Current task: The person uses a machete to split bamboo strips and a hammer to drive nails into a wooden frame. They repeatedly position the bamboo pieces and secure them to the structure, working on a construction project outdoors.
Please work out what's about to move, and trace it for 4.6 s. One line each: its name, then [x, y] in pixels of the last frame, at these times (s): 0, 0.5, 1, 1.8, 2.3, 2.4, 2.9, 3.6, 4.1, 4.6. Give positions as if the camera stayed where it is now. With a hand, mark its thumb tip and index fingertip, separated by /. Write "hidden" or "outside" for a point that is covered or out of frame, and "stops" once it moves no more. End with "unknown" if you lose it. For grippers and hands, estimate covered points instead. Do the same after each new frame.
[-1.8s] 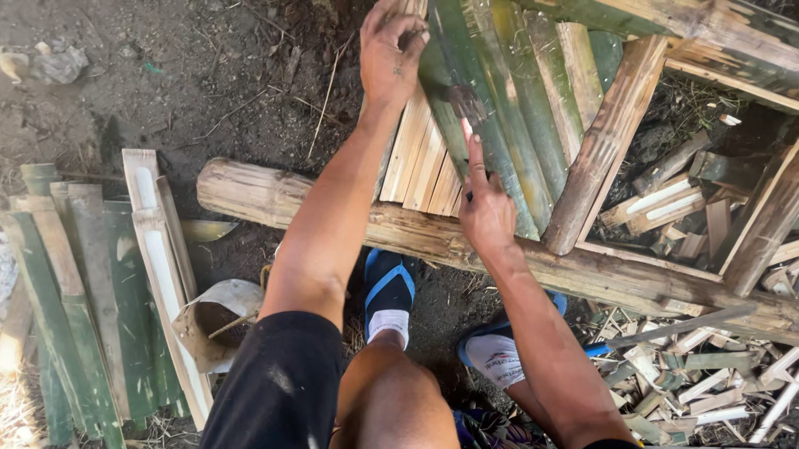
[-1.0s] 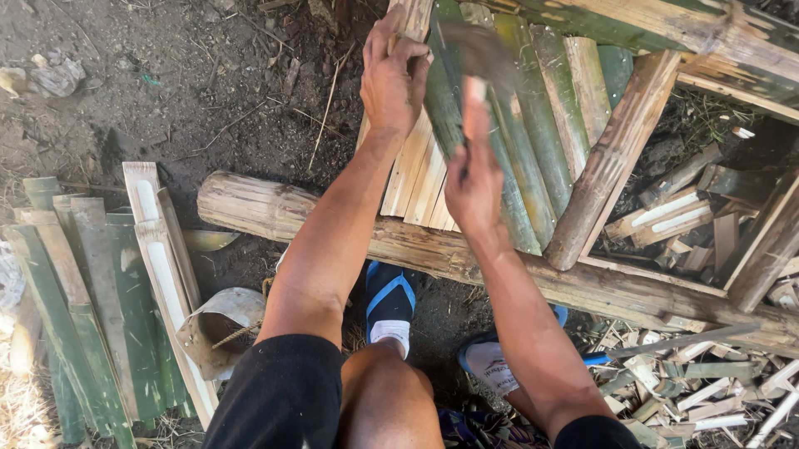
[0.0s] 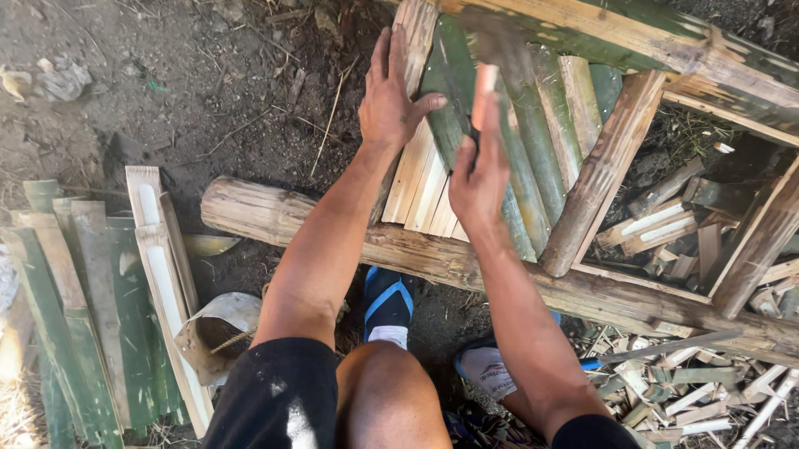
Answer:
claw hammer: [483, 100] [474, 106] [539, 137] stops
split bamboo strip: [171, 329] [171, 329] [171, 329] [194, 335] [184, 282] [189, 291] [163, 318] [403, 171] [397, 177] [461, 210]
left hand: [442, 105]/[392, 28] [441, 108]/[390, 35] [288, 282]/[282, 271] [212, 387]/[181, 389] [198, 378]/[191, 367] [186, 383]/[178, 370] [151, 406]/[94, 399] [372, 258]/[347, 233] [410, 238]/[409, 217] [460, 213]/[449, 201]
right hand: [471, 141]/[495, 109] [471, 151]/[488, 108] [496, 217]/[500, 194] [413, 319]/[409, 298] [429, 305]/[425, 286] [437, 305]/[433, 286] [419, 339]/[413, 312] [451, 285]/[469, 260] [436, 300]/[457, 279] [506, 333]/[509, 305]

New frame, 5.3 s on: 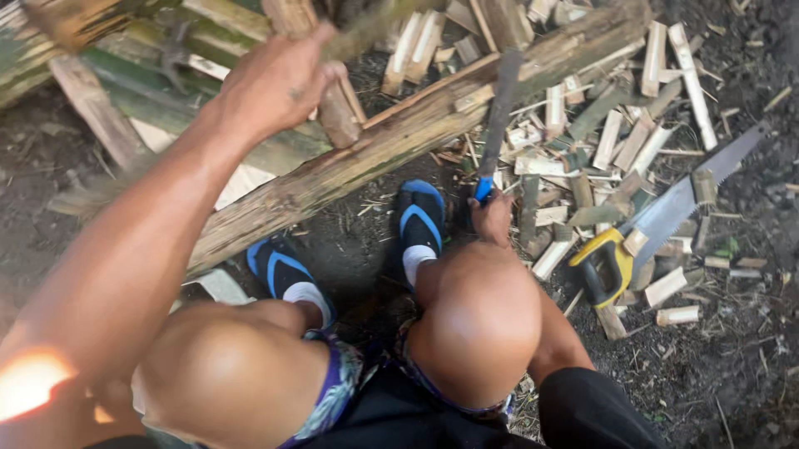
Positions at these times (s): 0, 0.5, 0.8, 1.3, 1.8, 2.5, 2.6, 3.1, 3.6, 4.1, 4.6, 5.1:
blue-handled machete: [497, 131] [501, 122] [525, 73] [511, 68] [516, 66] [456, 77] [464, 77] [486, 77] [462, 85] [446, 78] [375, 126] [319, 168]
split bamboo strip: [281, 85] [280, 51] [299, 39] [284, 67] [285, 75] [280, 88] [276, 122] [268, 118] [277, 129] [275, 132] [283, 196] [266, 192]
left hand: [334, 76]/[332, 33] [414, 80]/[411, 85] [407, 88]/[399, 83] [412, 92]/[408, 90] [412, 95]/[407, 95] [407, 94]/[405, 94] [390, 121]/[387, 118] [394, 103]/[399, 97] [398, 105]/[400, 109] [393, 106]/[391, 113] [219, 169]/[213, 170] [208, 171]/[210, 175]
right hand: [471, 201]/[491, 196] [496, 189]/[508, 187] [521, 139]/[542, 115] [506, 130]/[523, 111] [505, 130]/[520, 116] [478, 137]/[491, 131] [481, 138]/[494, 134] [491, 135]/[504, 124] [481, 141]/[492, 137] [474, 143]/[488, 135] [397, 185]/[404, 184] [346, 216]/[353, 208]

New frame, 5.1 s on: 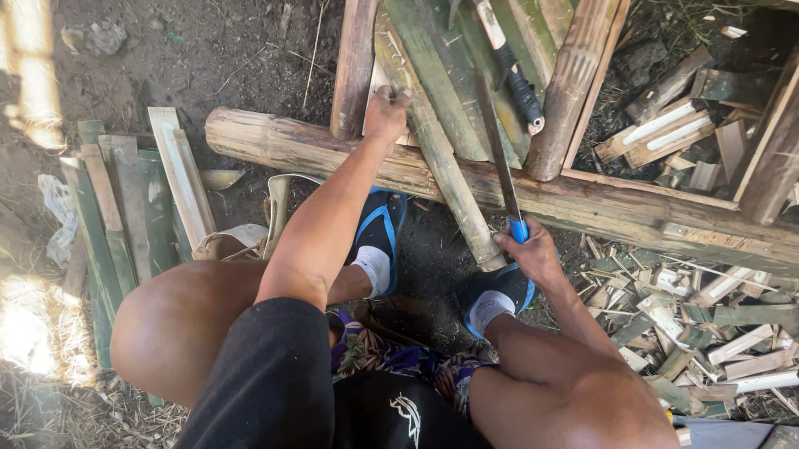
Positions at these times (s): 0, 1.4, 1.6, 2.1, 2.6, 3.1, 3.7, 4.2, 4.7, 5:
blue-handled machete: [502, 168] [663, 212] [730, 258] [746, 242] [696, 208] [717, 212] [755, 238] [722, 216] [683, 190] [551, 161]
split bamboo strip: [434, 147] [517, 152] [524, 159] [568, 129] [557, 127] [543, 129] [552, 129] [553, 118] [519, 143] [445, 152]
left hand: [408, 92]/[403, 94] [571, 125]/[579, 98] [638, 208]/[660, 192] [667, 206]/[670, 197] [661, 205]/[661, 198] [661, 200]/[666, 189] [657, 197]/[656, 192] [666, 194]/[665, 186] [532, 67]/[523, 43] [415, 90]/[410, 85]
right hand: [493, 233]/[504, 231] [591, 254]/[597, 254] [653, 300]/[662, 305] [697, 291]/[725, 287] [666, 264]/[679, 264] [678, 269]/[702, 262] [705, 288]/[726, 281] [684, 263]/[700, 266] [620, 251]/[627, 247] [532, 233]/[538, 233]

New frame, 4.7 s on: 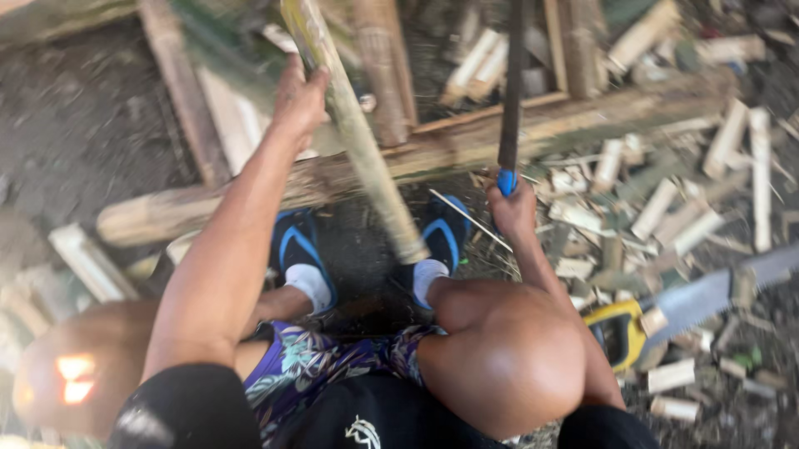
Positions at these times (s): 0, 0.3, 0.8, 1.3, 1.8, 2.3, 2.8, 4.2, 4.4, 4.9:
blue-handled machete: [511, 112] [402, 135] [378, 139] [376, 137] [385, 162] [373, 169] [374, 166] [628, 144] [590, 127] [604, 112]
split bamboo strip: [356, 131] [328, 167] [318, 160] [314, 162] [316, 168] [312, 167] [314, 167] [584, 145] [588, 136] [595, 117]
left hand: [324, 67]/[312, 53] [275, 127]/[274, 125] [271, 125]/[268, 135] [288, 162]/[302, 134] [282, 162]/[301, 134] [283, 166]/[296, 135] [286, 165]/[298, 135] [523, 206]/[517, 186] [520, 207]/[512, 181] [521, 201]/[511, 182]
right hand: [492, 184]/[498, 179] [417, 201]/[424, 200] [393, 210]/[401, 201] [396, 199]/[404, 195] [419, 174]/[426, 164] [411, 167]/[419, 157] [405, 165]/[413, 155] [586, 207]/[603, 197] [563, 200]/[578, 192] [573, 178]/[588, 176]

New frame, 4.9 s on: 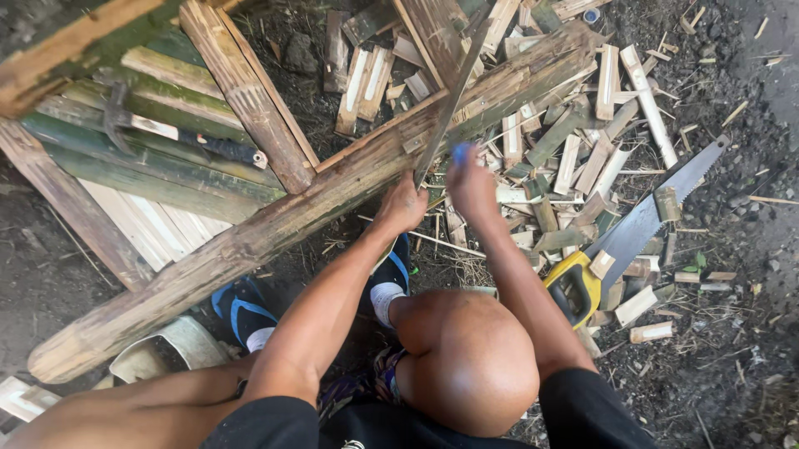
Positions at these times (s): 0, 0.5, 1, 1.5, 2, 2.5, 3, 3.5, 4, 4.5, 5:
blue-handled machete: [454, 94] [425, 98] [453, 132] [426, 118] [423, 111] [427, 109] [426, 110] [428, 112] [437, 104] [439, 107] [454, 131]
split bamboo strip: [452, 100] [419, 163] [405, 165] [402, 157] [403, 156] [403, 155] [403, 154] [403, 162] [403, 160] [395, 165] [260, 191]
left hand: [421, 194]/[410, 180] [419, 208]/[400, 176] [399, 194]/[400, 163] [401, 176]/[399, 177] [399, 176]/[399, 182] [398, 176]/[394, 168] [398, 175]/[397, 171] [398, 176]/[395, 167] [400, 180]/[396, 173] [390, 179]/[390, 169] [324, 195]/[310, 163]
right hand: [454, 158]/[466, 152] [442, 168]/[454, 159] [456, 198]/[465, 195] [444, 184]/[453, 169] [442, 177]/[453, 169] [445, 182]/[457, 174] [443, 179]/[455, 171] [444, 184]/[456, 170] [447, 176]/[462, 163] [449, 178]/[462, 175] [443, 193]/[451, 190]

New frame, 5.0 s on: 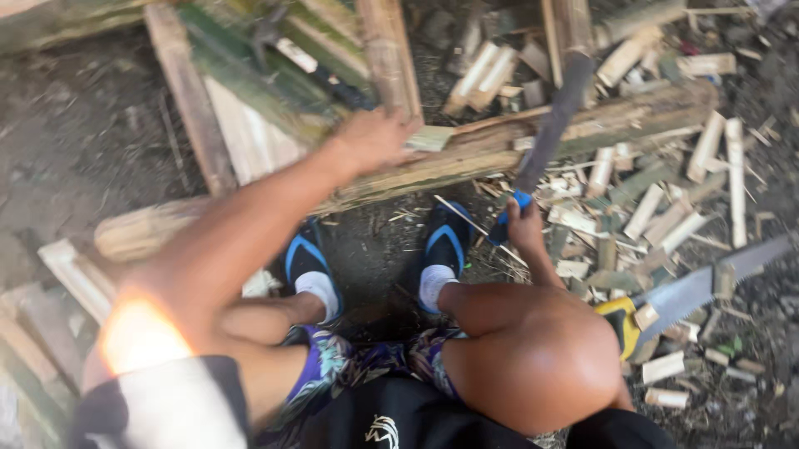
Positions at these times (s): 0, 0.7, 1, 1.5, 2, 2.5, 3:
claw hammer: [315, 67] [308, 67] [305, 67] [230, 104] [231, 109] [284, 124] [338, 171]
blue-handled machete: [547, 143] [512, 157] stops
split bamboo strip: [368, 132] [251, 122] [242, 117] [227, 124] [227, 124] [227, 124] [241, 120]
left hand: [418, 158]/[414, 124] [270, 157]/[306, 148] [279, 163]/[304, 141] [237, 283]/[240, 270] [244, 293]/[250, 281] [224, 259]/[225, 255] [313, 160]/[309, 155]
right hand: [511, 199]/[517, 199] [364, 108]/[367, 85] [339, 104]/[339, 72] [258, 124]/[241, 91] [251, 123]/[224, 85] [307, 146]/[301, 111] [364, 192]/[367, 173]

